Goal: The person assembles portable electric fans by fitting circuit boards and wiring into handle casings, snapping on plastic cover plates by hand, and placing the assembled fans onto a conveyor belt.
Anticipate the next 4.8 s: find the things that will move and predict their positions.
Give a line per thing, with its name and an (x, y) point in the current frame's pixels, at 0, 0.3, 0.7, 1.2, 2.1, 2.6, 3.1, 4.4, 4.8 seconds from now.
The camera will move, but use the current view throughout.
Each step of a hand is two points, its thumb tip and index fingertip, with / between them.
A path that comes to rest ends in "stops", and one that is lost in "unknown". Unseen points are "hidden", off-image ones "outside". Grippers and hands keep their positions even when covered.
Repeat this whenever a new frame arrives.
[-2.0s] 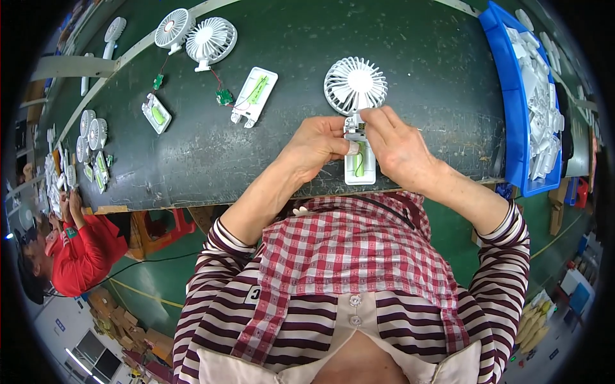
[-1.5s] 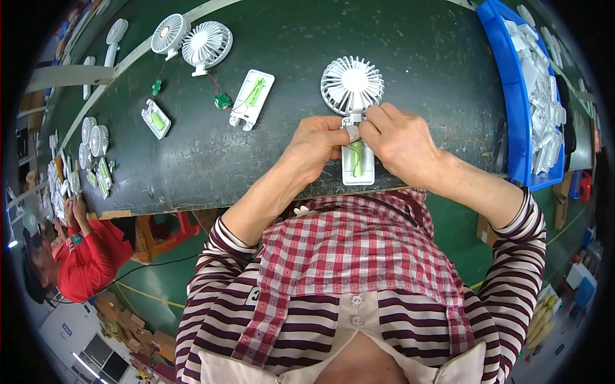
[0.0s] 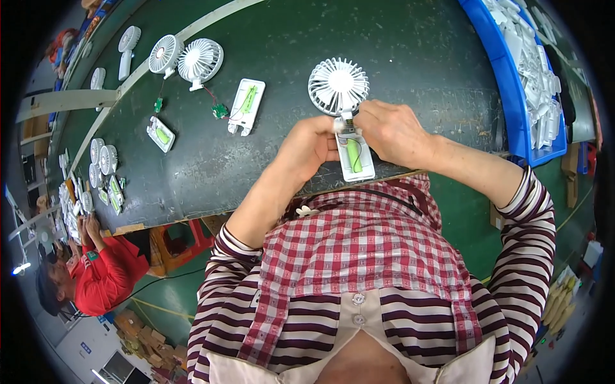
white fan with attached handle: (344, 112) (346, 110) (339, 97) (337, 95) (337, 108) (337, 96) (337, 97) (340, 115) (345, 113)
white handle cover plate: hidden hidden outside outside outside outside outside (380, 115) (386, 117)
white round fan head with wired circuit board: hidden hidden outside outside (228, 7) (177, 91) stops
white handle casing with green battery: hidden hidden outside outside (173, 49) (200, 134) stops
left hand: (343, 129)/(352, 123) (347, 121)/(355, 122) (342, 112)/(351, 110) (340, 106)/(348, 106) (340, 108)/(347, 105) (337, 109)/(346, 105) (340, 111)/(348, 108) (346, 124)/(354, 124) (351, 123)/(359, 123)
right hand: (369, 130)/(367, 126) (370, 127)/(367, 123) (363, 110)/(364, 107) outside (195, 51)/(195, 47) outside outside (406, 145)/(406, 111) (402, 147)/(408, 110)

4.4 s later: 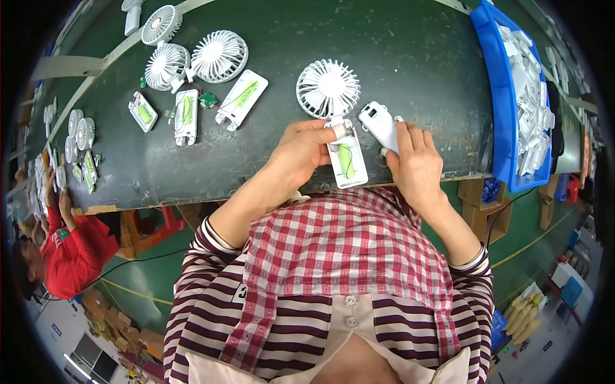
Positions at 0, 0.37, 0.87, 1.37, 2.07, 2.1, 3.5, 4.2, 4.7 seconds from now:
white fan with attached handle: (335, 116) (341, 114) (341, 113) (340, 112) (341, 111) (341, 111) (344, 108) (342, 88) (338, 80)
white handle cover plate: (381, 126) (388, 130) (370, 148) (358, 148) (351, 143) (351, 143) (359, 144) (352, 124) (345, 117)
left hand: (340, 126)/(347, 127) (346, 126)/(353, 127) (347, 127)/(356, 127) (338, 110)/(355, 118) (340, 109)/(358, 118) (342, 110)/(359, 119) (347, 117)/(358, 120) (345, 101)/(359, 101) (339, 94)/(350, 95)
right hand: (395, 155)/(402, 122) (393, 157)/(406, 123) (381, 176)/(391, 136) (371, 175)/(379, 135) (361, 171)/(371, 130) (361, 171)/(371, 130) (347, 151)/(346, 145) (338, 131)/(342, 118) (336, 119)/(339, 108)

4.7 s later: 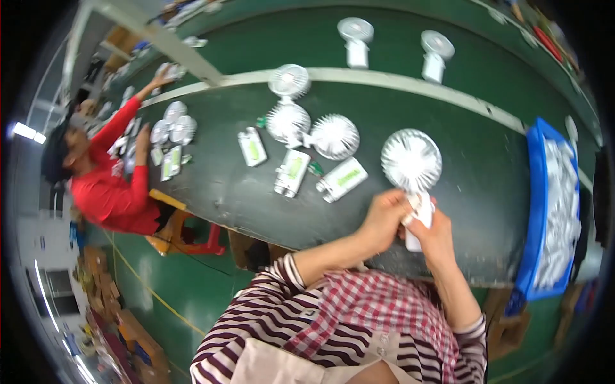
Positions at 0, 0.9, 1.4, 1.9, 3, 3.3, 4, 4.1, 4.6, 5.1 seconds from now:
white fan with attached handle: (414, 186) (413, 176) (413, 176) (413, 164) (356, 32) (365, 32) (389, 36) stops
white handle cover plate: (419, 222) (415, 211) (416, 212) (416, 202) (360, 50) (367, 52) (393, 51) stops
white round fan head with wired circuit board: (334, 136) (334, 136) (334, 136) (334, 136) (334, 136) (334, 136) (334, 136) (334, 136) (323, 136) (415, 159)
white handle casing with green battery: (292, 173) (292, 173) (292, 173) (292, 173) (292, 173) (292, 173) (292, 173) (292, 173) (292, 173) (326, 174)
left hand: (413, 198)/(420, 200) (415, 186)/(423, 186) (418, 202)/(424, 188) (416, 190)/(426, 178) (365, 36)/(358, 41) (364, 37)/(354, 38) (322, 60)/(322, 58) (310, 91)/(314, 89) (325, 203)/(333, 194) (346, 201)/(354, 194)
right hand: (406, 217)/(409, 208) (404, 212)/(406, 205) (408, 214)/(408, 204) (412, 202)/(404, 194) (413, 186)/(419, 175) (413, 186)/(418, 175) (423, 180)/(423, 169) (422, 177)/(422, 166) (328, 155)/(330, 113) (410, 184)/(433, 137)

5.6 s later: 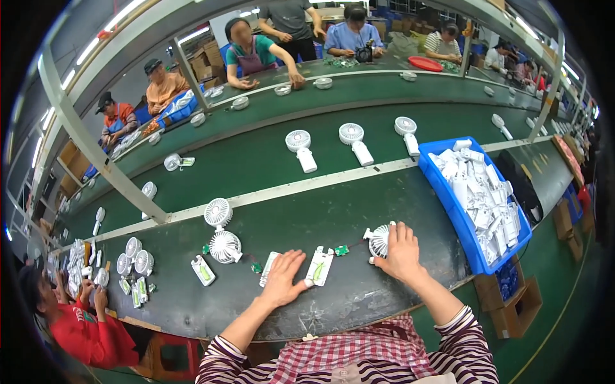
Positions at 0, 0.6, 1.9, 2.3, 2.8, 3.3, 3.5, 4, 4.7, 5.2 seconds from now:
white round fan head with wired circuit board: (383, 242) (385, 245) (386, 249) (388, 244) (389, 244) (392, 242) (386, 240) (368, 250) (362, 278) (367, 275)
white handle casing with green battery: (319, 267) (319, 267) (319, 267) (319, 267) (319, 267) (326, 278) (321, 284) (317, 286) (291, 275) (306, 289)
white handle casing with green battery: (270, 268) hidden (238, 273) stops
left hand: (309, 281)/(303, 255) (271, 244)/(252, 203) (150, 59)/(99, 10) (255, 141)/(238, 85) (315, 248)/(302, 231) (332, 275)/(334, 271) (319, 274)/(331, 275) (323, 275)/(328, 275) (300, 275)/(296, 262) (313, 293)/(315, 275)
right hand: (378, 260)/(397, 225) (384, 265)/(395, 227) (384, 272)/(394, 235) (389, 267)/(397, 228) (390, 263)/(396, 229) (398, 235)/(402, 220) (394, 223)/(392, 215) (372, 224)/(362, 224) (370, 285)/(373, 263) (367, 280)/(367, 254)

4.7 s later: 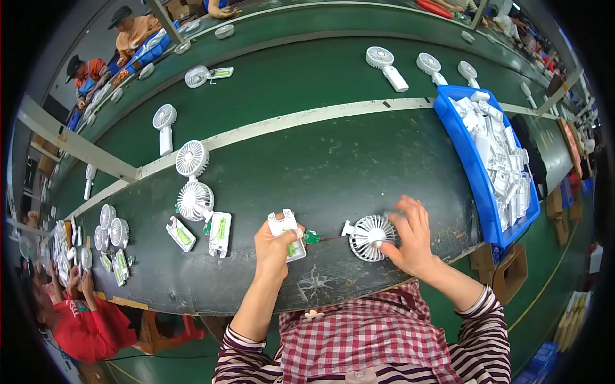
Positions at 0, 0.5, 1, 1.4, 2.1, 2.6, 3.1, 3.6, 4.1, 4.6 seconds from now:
white round fan head with wired circuit board: (372, 238) (379, 235) (360, 228) (360, 221) (322, 203) (355, 215) (359, 225) (363, 229) (368, 239) (374, 230)
white handle casing with green battery: (287, 236) (306, 252) (335, 273) (337, 269) (314, 263) (329, 276) (326, 280) (329, 283) (330, 291) (334, 286)
left hand: (297, 233)/(291, 215) (313, 254)/(314, 231) (341, 279)/(351, 260) (350, 253)/(350, 251) (315, 225)/(325, 234) (337, 241)/(344, 249) (342, 247)/(345, 244) (352, 243)/(355, 239) (342, 261)/(345, 257) (350, 256)/(358, 257)
right hand: (381, 246)/(388, 221) (380, 242)/(380, 208) (351, 224)/(340, 210) (349, 218)/(336, 203) (352, 250)/(351, 241) (342, 258)/(331, 247) (328, 263)/(323, 255) (334, 276)/(328, 260) (341, 291)/(332, 273) (344, 275)/(343, 267)

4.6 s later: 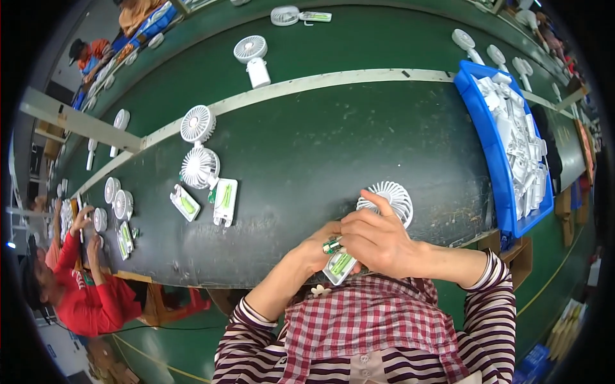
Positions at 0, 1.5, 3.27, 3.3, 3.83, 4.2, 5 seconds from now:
white round fan head with wired circuit board: (386, 206) (351, 184) (354, 190) stops
white handle casing with green battery: (341, 264) (353, 244) (361, 252) stops
left hand: (360, 233)/(368, 234) (347, 224)/(357, 214) (349, 216)/(363, 221) (349, 217)/(362, 221) (343, 215)/(360, 220) (357, 233)/(363, 229) (352, 224)/(359, 223)
right hand: (353, 253)/(352, 245) (366, 235)/(364, 232) (378, 231)/(376, 225) (378, 232)/(376, 226) (379, 240)/(375, 231) (375, 246)/(371, 235) (373, 237)/(372, 229)

